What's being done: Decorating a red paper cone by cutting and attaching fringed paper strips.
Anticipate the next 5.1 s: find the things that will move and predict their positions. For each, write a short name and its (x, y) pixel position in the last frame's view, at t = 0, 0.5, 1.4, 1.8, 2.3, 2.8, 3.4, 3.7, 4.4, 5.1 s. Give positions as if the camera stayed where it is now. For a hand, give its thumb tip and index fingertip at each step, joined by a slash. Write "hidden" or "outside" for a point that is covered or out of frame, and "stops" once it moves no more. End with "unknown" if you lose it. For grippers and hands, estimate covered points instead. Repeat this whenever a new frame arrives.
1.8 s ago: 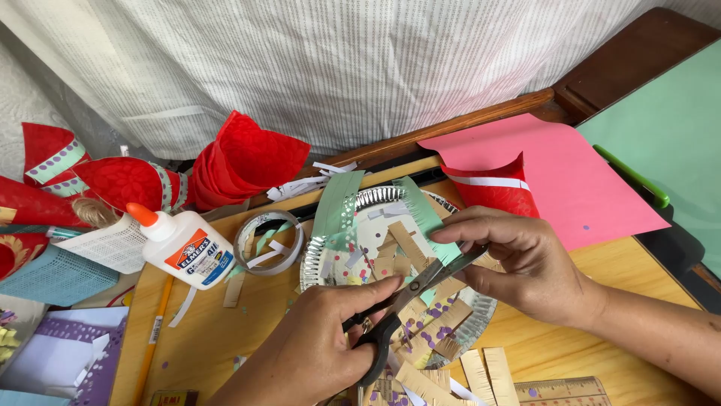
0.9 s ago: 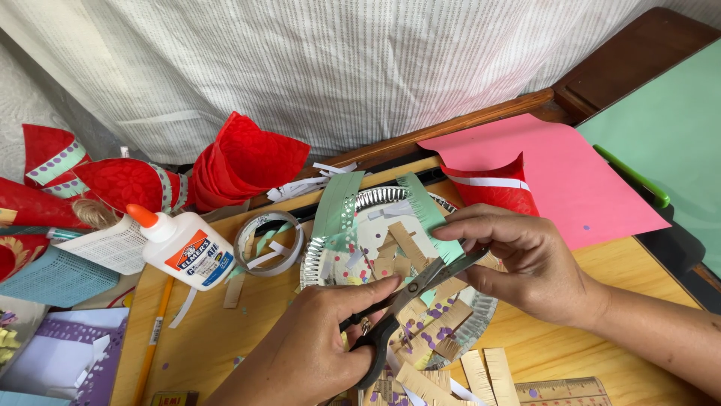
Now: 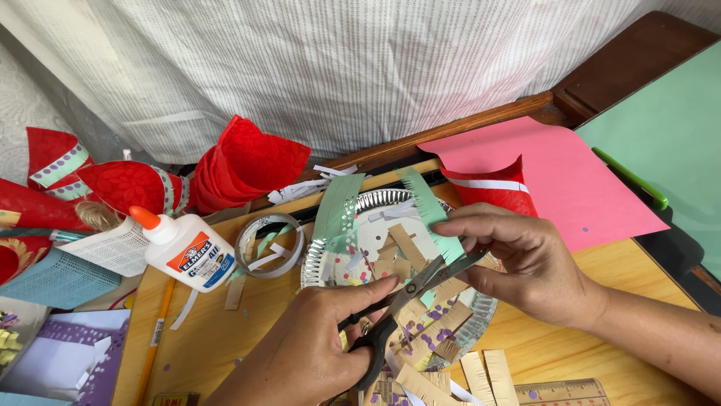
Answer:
left hand: (377, 342)/(402, 277) (383, 340)/(402, 281) (386, 339)/(402, 282) (383, 339)/(403, 283) (378, 339)/(401, 280) (384, 336)/(399, 280) (368, 342)/(401, 284) (379, 338)/(395, 277) (371, 340)/(396, 280) (359, 344)/(398, 285)

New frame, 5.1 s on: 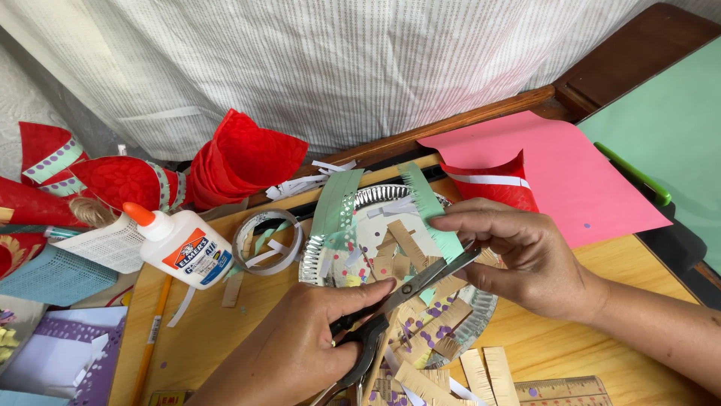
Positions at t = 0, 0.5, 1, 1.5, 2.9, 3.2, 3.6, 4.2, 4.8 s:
left hand: (357, 341)/(397, 281) (361, 342)/(400, 280) (353, 341)/(399, 282) (376, 342)/(403, 284) (342, 339)/(390, 277) (353, 340)/(391, 281) (351, 342)/(392, 283) (348, 342)/(391, 282) (359, 341)/(391, 282)
right hand: (456, 273)/(436, 223) (459, 273)/(438, 221) (457, 272)/(436, 222) (458, 277)/(437, 221) (462, 249)/(442, 222) (459, 257)/(446, 226) (457, 261)/(444, 230) (458, 255)/(444, 226) (460, 253)/(447, 226)

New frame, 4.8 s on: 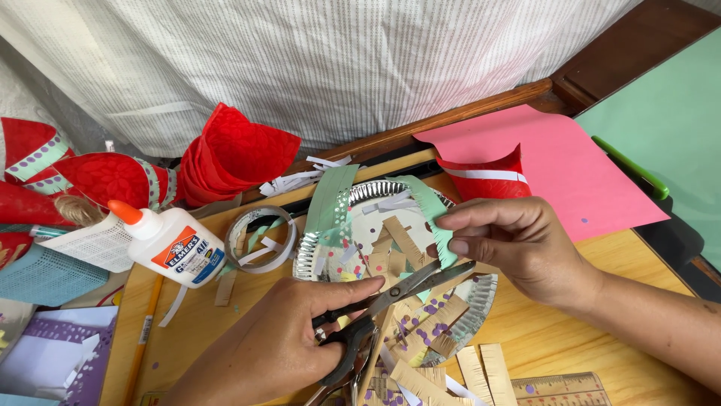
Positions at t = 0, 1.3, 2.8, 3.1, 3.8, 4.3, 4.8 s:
left hand: (354, 340)/(387, 280) (346, 343)/(384, 287) (340, 345)/(383, 285) (332, 345)/(383, 289) (331, 345)/(383, 290) (324, 345)/(383, 291) (334, 352)/(378, 283)
right hand: (456, 250)/(443, 223) (453, 252)/(438, 222) (452, 265)/(437, 234) stops

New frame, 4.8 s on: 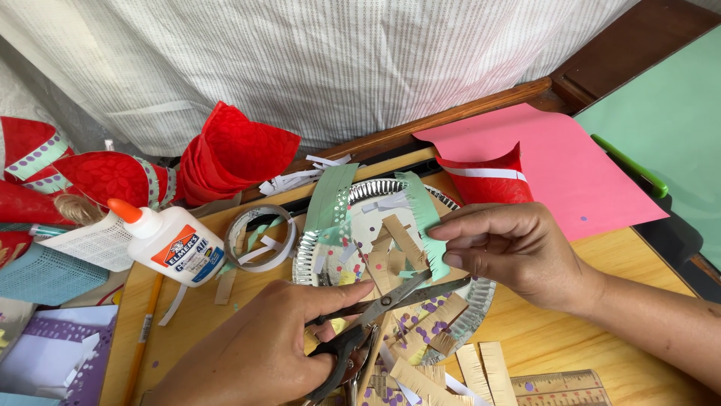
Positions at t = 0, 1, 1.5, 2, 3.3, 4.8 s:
black-handled scissors: (380, 304) (381, 303) (381, 304) (384, 304) (374, 309) (349, 259)
left hand: (333, 351)/(377, 282) (336, 346)/(383, 286) (322, 348)/(382, 291) (320, 347)/(384, 291) (318, 352)/(369, 283) (328, 293)/(327, 240)
right hand: (451, 265)/(436, 235) (450, 266)/(436, 236) (450, 267)/(433, 239) (450, 267)/(435, 237) (454, 254)/(438, 224) (460, 241)/(438, 229)

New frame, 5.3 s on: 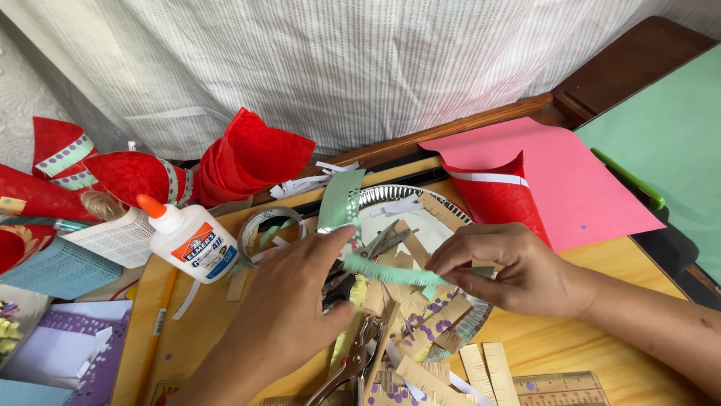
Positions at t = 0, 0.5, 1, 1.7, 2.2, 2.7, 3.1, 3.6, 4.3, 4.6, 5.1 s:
mint green fringed paper strip: (394, 273) (420, 296) (403, 294) (356, 299) stops
red paper cone with white tape band: (504, 208) (504, 208) (505, 218) (459, 301) (394, 296) (361, 316) (369, 297) (385, 300) (397, 312) (407, 316) (416, 314)
left hand: (351, 304)/(353, 229) (373, 295)/(378, 302) (373, 290)/(373, 269) (403, 232)/(419, 220) (353, 214)/(367, 222) (347, 212)/(345, 160) (340, 218)/(362, 210) (368, 227)/(363, 246) (381, 239)/(379, 242) (382, 236)/(381, 254) (377, 246)/(381, 253)
right hand: (447, 278)/(432, 275) (473, 214)/(460, 188) (503, 179)/(500, 185) (497, 241)/(486, 245) (448, 246)/(463, 247) (407, 282)/(408, 282) (434, 239)/(423, 243) (399, 224)/(394, 232) (404, 232)/(396, 240) (398, 244)/(398, 256) (401, 240)/(398, 258)

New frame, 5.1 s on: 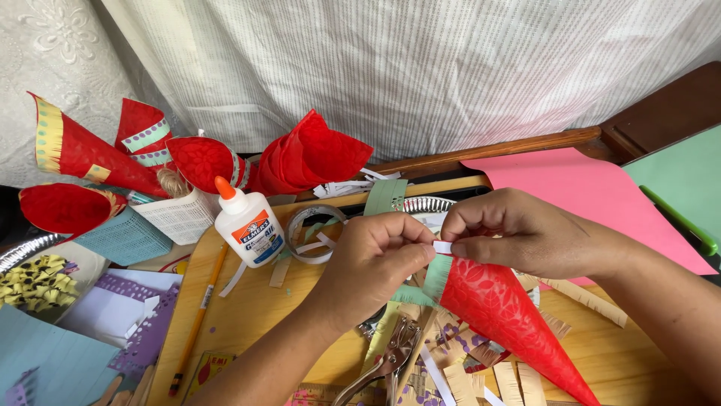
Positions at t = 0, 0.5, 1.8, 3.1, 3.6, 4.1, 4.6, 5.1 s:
red paper cone with white tape band: (499, 309) (503, 309) (508, 303) (476, 333) (466, 318) (466, 319) (447, 318) (429, 316)
left hand: (433, 250)/(436, 257) (441, 252)/(440, 256) (456, 263)/(448, 242) (468, 298)/(463, 294) (442, 277)/(447, 277) (458, 301)/(462, 242) (446, 298)/(466, 231) (437, 283)/(457, 231)
right hand: (455, 248)/(449, 265) (456, 248)/(452, 263) (468, 268)/(437, 229) (471, 200)/(445, 174) (508, 286)/(457, 234) (492, 289)/(454, 210) (493, 319)/(438, 216) (467, 320)/(437, 203)

